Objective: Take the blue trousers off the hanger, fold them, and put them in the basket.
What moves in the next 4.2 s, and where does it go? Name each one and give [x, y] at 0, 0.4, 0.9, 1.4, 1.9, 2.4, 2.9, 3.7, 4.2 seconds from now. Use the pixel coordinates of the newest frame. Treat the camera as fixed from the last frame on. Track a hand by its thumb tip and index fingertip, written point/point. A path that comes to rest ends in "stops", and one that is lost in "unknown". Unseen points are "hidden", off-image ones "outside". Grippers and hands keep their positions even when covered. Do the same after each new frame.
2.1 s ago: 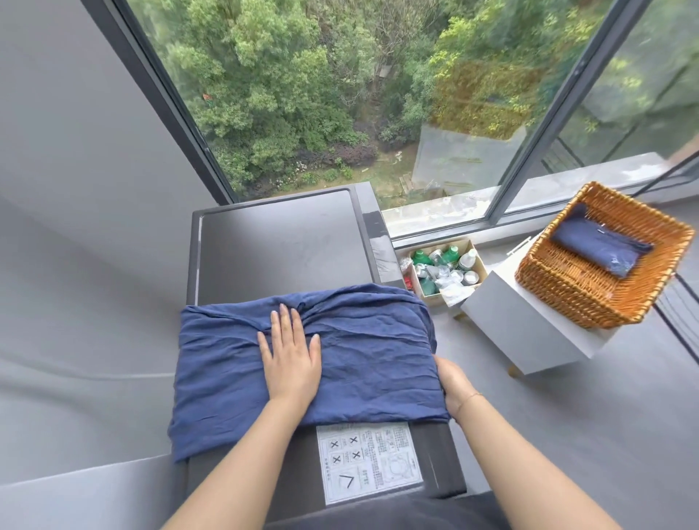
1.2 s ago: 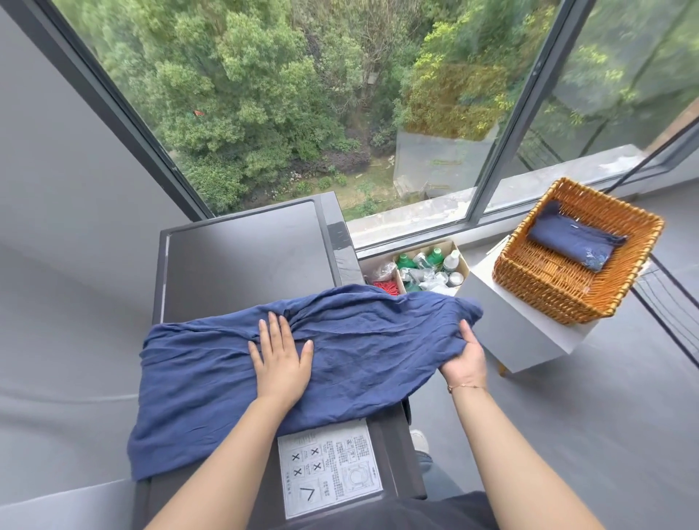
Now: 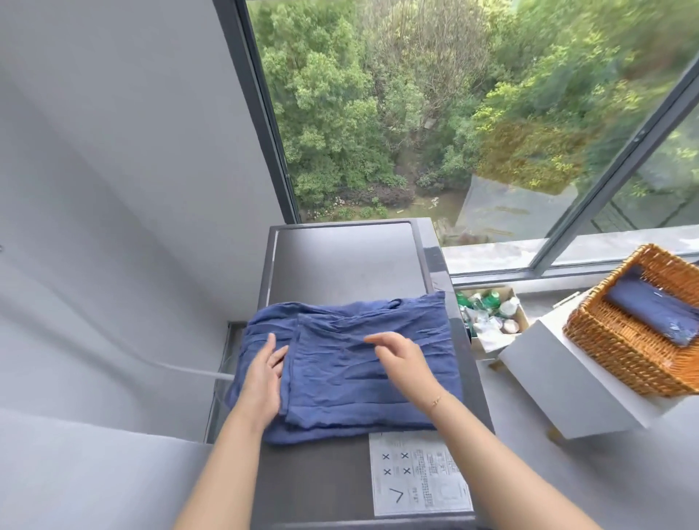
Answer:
blue trousers: [347, 369] [346, 367] [361, 364] [331, 366] [337, 365] [354, 361] [380, 356] [369, 366] [373, 358]
left hand: [282, 334]/[306, 348] [326, 350]/[323, 351] [348, 340]/[355, 344] [263, 335]/[265, 352] [292, 348]/[285, 370] [317, 344]/[318, 359] [349, 312]/[348, 306] [289, 368]/[259, 362] [296, 363]/[293, 368]
right hand: [379, 348]/[363, 341] [388, 348]/[391, 321] [430, 336]/[432, 318] [360, 336]/[363, 308] [400, 334]/[406, 312] [456, 322]/[461, 323] [451, 303]/[456, 289] [402, 341]/[407, 316] [393, 379]/[376, 368]

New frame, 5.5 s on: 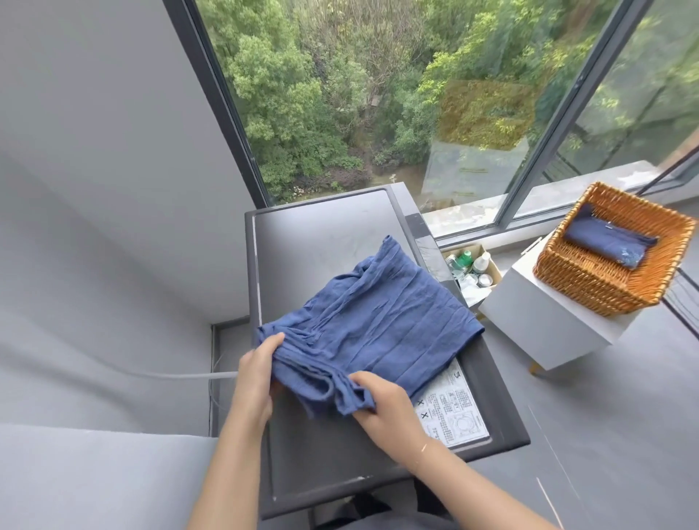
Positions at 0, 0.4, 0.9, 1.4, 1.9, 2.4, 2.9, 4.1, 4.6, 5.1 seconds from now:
blue trousers: [369, 328] [404, 319] [402, 326] [388, 253] [373, 307] [375, 295] [369, 304] [368, 321] [376, 313] [370, 314]
left hand: [289, 334]/[295, 336] [374, 271]/[370, 270] [387, 285]/[378, 290] [352, 250]/[343, 237] [327, 357]/[319, 309] [321, 281]/[333, 269] [321, 367]/[333, 329] [335, 339]/[325, 320] [330, 311]/[330, 327] [333, 311]/[308, 321]
right hand: [348, 399]/[347, 392] [454, 323]/[469, 319] [423, 323]/[439, 320] [426, 253]/[433, 231] [436, 337]/[409, 302] [429, 267]/[417, 255] [438, 345]/[414, 320] [406, 319]/[415, 300] [410, 318]/[422, 309] [415, 301]/[438, 289]

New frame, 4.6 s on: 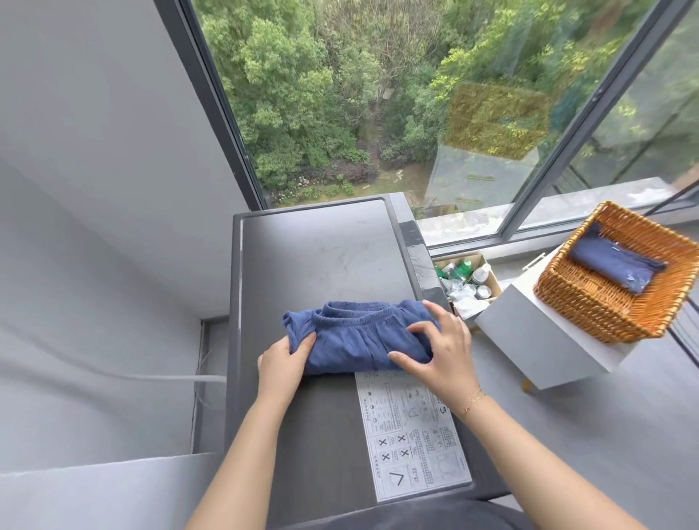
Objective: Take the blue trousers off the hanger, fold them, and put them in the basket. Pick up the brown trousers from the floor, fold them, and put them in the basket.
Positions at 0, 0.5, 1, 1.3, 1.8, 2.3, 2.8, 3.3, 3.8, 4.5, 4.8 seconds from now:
blue trousers: [360, 338] [356, 336] [373, 353] [455, 322] [663, 288] outside [644, 246] [631, 250] [614, 260] [680, 249] [680, 249]
left hand: [312, 332]/[312, 348] [315, 332]/[289, 339] [336, 316]/[335, 326] [416, 282]/[405, 290] [617, 242]/[603, 259] [668, 195]/[652, 211] [624, 219]/[612, 226] [623, 242]/[624, 238] [611, 251]/[606, 243] outside outside
right hand: [396, 347]/[411, 337] [404, 325]/[430, 313] [418, 345]/[430, 364] [517, 308]/[512, 302] outside outside [684, 244]/[685, 245] [641, 258]/[645, 247] [628, 263]/[642, 260] outside outside

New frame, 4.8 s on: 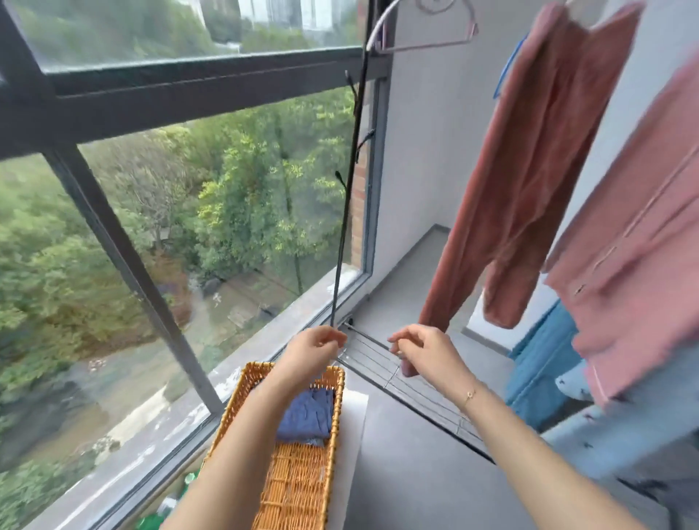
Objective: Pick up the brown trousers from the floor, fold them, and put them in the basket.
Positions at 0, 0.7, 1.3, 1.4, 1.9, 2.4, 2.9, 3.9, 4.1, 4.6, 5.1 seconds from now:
reddish-brown velour trousers: [535, 164] [535, 164] [544, 157] [547, 157] [564, 155] [475, 352] [475, 352] [475, 352] [475, 352] [475, 352] [474, 344]
left hand: [334, 346]/[351, 342] [527, 107]/[543, 107] [563, 25]/outside [566, 36]/[561, 3] [577, 68]/[568, 53] [548, 109]/[536, 118] [551, 156]/[555, 154] [482, 300]/[489, 295] [466, 321]/[470, 319] [464, 333]/[468, 331] [455, 332]/[457, 330]
right hand: [406, 344]/[392, 345] [626, 115]/[608, 119] outside [614, 1]/outside [592, 14]/[578, 16] [604, 11]/[594, 13] [640, 40]/[630, 16] [522, 316]/[514, 310] [503, 343]/[499, 339] [492, 349]/[489, 350] [475, 352]/[479, 352]

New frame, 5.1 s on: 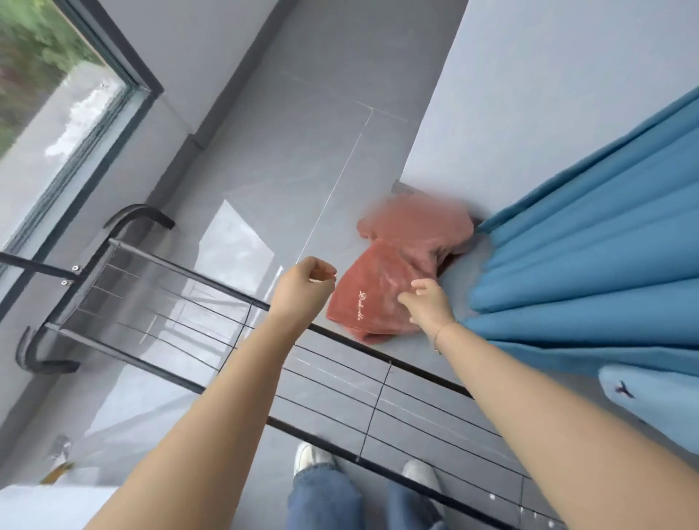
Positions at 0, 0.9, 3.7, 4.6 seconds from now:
reddish-brown velour trousers: [395, 266] [358, 267] hidden hidden
left hand: [328, 284]/[336, 276] [285, 322]/[290, 313] unknown
right hand: [395, 296]/[407, 284] [384, 257]/[385, 258] unknown

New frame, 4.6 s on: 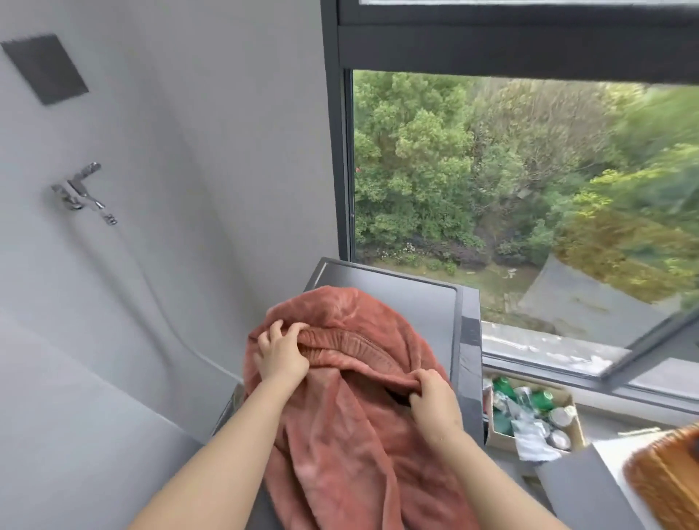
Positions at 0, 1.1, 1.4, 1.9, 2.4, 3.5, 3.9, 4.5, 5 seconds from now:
reddish-brown velour trousers: [355, 410] [361, 327] [427, 351] outside outside [371, 373] [358, 383] [352, 402] [356, 392]
left hand: [295, 358]/[307, 326] [286, 124]/[288, 138] [390, 263]/[365, 257] outside outside [270, 395]/[248, 410] [228, 400]/[221, 406] [309, 457]/[308, 426] [314, 415]/[311, 419]
right hand: [418, 394]/[408, 377] [551, 182]/[541, 182] [647, 219]/[639, 210] outside outside [342, 470]/[345, 443] [345, 475]/[348, 467] [370, 484]/[381, 445] [397, 428]/[398, 441]

